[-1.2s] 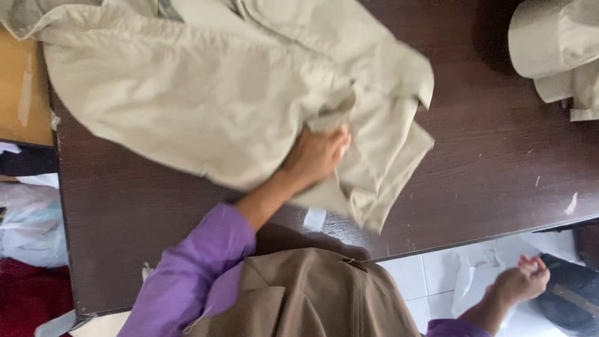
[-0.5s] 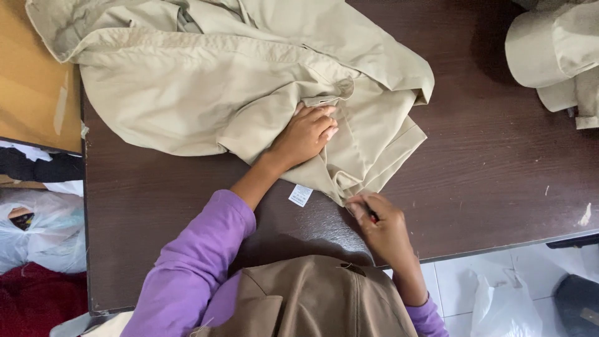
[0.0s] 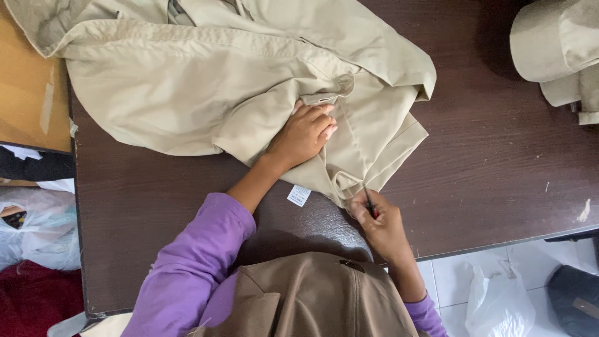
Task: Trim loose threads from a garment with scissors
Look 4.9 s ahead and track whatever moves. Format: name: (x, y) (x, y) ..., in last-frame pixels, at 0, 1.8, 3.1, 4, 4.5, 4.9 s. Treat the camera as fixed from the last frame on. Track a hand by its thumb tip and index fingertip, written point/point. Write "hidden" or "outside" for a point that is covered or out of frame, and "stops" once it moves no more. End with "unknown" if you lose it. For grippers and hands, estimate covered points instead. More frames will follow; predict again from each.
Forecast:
beige shirt: (239, 84) (264, 130) (312, 122) (337, 8) (298, 40) (310, 73)
left hand: (333, 128)/(332, 124) (195, 163)/(199, 159) (85, 196)/(86, 176) outside (193, 187)/(204, 181) (232, 182)/(244, 181)

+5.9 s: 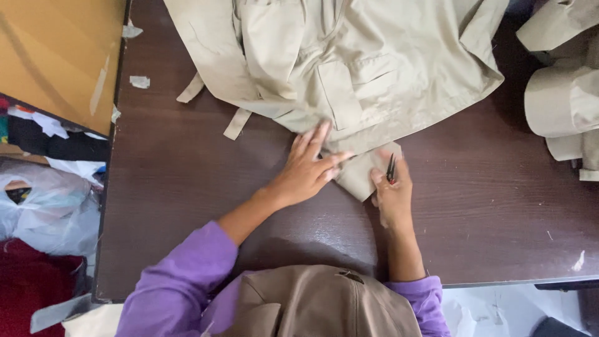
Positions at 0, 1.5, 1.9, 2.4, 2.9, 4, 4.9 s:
beige shirt: (342, 70) (331, 66) (333, 68) (336, 55) (336, 64) (333, 59) (348, 61)
black thread snips: (391, 170) (355, 187) (352, 194) (346, 195) (387, 202) (385, 215) (373, 205)
left hand: (335, 171)/(348, 151) (320, 215)/(316, 192) (292, 192)/(301, 185) (325, 191)/(316, 171) (298, 178)/(304, 176) (304, 170)/(312, 169) (317, 188)/(315, 173)
right hand: (374, 168)/(380, 152) (336, 186)/(338, 188) (330, 188)/(330, 187) (336, 182)/(336, 185) (362, 204)/(364, 217) (359, 213)/(350, 217) (350, 202)/(350, 193)

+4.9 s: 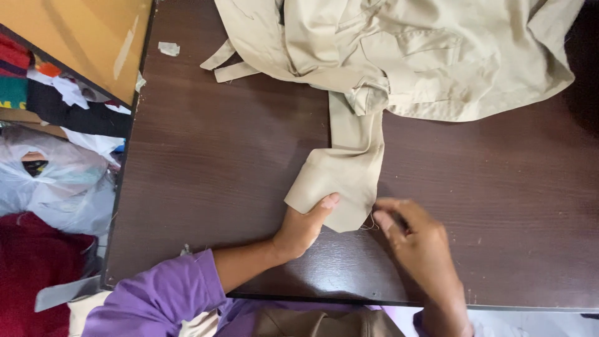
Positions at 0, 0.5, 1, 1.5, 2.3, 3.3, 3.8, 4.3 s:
beige shirt: (384, 61) (387, 56) (388, 58) (393, 57) (389, 56) (395, 53) (383, 42) (393, 43)
black thread snips: (399, 221) (363, 204) (349, 237) (359, 183) (383, 199) (387, 185) (367, 200) (385, 178)
left hand: (337, 198)/(336, 181) (332, 187)/(334, 166) (323, 180)/(324, 177) (332, 176)/(333, 169) (334, 178)/(335, 173) (369, 267)/(361, 250) (328, 165)/(332, 167) (330, 169)/(337, 156)
right hand: (373, 216)/(374, 206) (349, 193)/(344, 192) (356, 243)/(339, 228) (359, 190)/(355, 168) (356, 199)/(358, 172) (358, 193)/(373, 207) (347, 207)/(344, 212) (369, 188)/(379, 174)

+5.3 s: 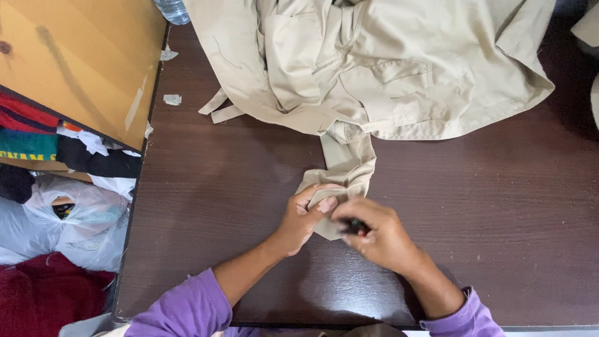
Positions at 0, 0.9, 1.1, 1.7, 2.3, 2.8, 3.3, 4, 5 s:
black thread snips: (354, 227) (372, 211) (372, 192) (360, 195) (362, 199) (360, 198) (355, 210) (371, 203) (361, 230)
left hand: (337, 197)/(341, 185) (331, 198)/(336, 187) (331, 197)/(335, 187) (333, 199)/(338, 190) (337, 200)/(341, 190) (335, 199)/(340, 190) (333, 198)/(338, 195) (327, 194)/(332, 197) (316, 185)/(322, 174)
right hand: (335, 229)/(330, 215) (350, 228)/(349, 204) (358, 200)/(365, 185) (352, 203)/(355, 192) (352, 204)/(357, 192) (351, 204)/(357, 191) (346, 215)/(350, 204) (346, 201)/(345, 201) (340, 237)/(337, 239)

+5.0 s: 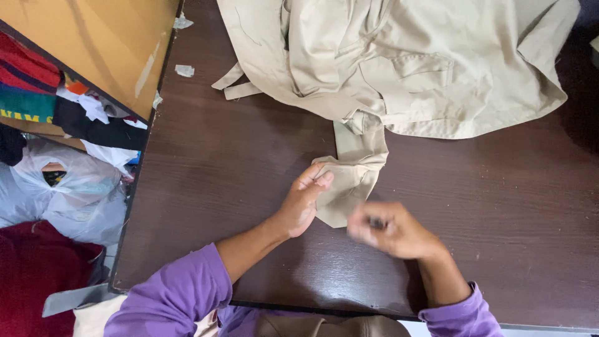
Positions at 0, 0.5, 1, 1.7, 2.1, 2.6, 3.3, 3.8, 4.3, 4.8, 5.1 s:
black thread snips: (376, 223) (362, 199) (363, 221) (382, 208) (393, 199) (377, 204) (394, 192) (375, 191) (375, 206) (385, 191) (379, 197)
left hand: (328, 174)/(335, 164) (333, 177)/(337, 174) (328, 171)/(333, 171) (329, 175)/(335, 172) (329, 175)/(335, 171) (339, 185)/(343, 181) (343, 188)/(344, 180) (337, 197)/(339, 202) (340, 198)/(341, 205) (327, 179)/(325, 177) (311, 148)/(322, 150)
right hand: (354, 228)/(350, 229) (352, 203)/(357, 196) (340, 226)/(345, 229) (358, 243)/(348, 248) (360, 193)/(364, 184) (364, 196)/(358, 191) (364, 184)/(363, 178) (370, 196)/(362, 191) (358, 209)/(357, 210) (359, 198)/(364, 190) (348, 196)/(369, 181)

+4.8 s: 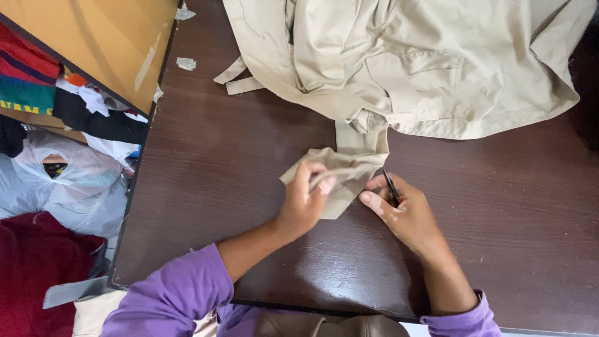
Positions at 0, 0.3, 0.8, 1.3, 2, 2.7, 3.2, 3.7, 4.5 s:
beige shirt: (389, 69) (390, 67) (395, 62) (397, 62) (393, 57) (400, 59) (400, 67) (397, 66) (394, 69)
black thread snips: (391, 189) (384, 195) (403, 186) (410, 183) (413, 187) (392, 196) (383, 215) (388, 223) (376, 213)
left hand: (332, 176)/(330, 174) (316, 145)/(327, 146) (302, 135)/(312, 133) (301, 138)/(328, 149) (313, 169)/(317, 163) (346, 189)/(334, 165) (360, 203)/(364, 181) (355, 209)/(352, 179) (355, 203)/(356, 181)
right hand: (364, 196)/(369, 188) (353, 194)/(375, 178) (379, 183)/(373, 179) (385, 179)/(380, 176) (384, 178)/(391, 171) (371, 184)/(367, 178) (360, 194)/(366, 188) (370, 207)/(366, 221) (367, 199)/(363, 194)

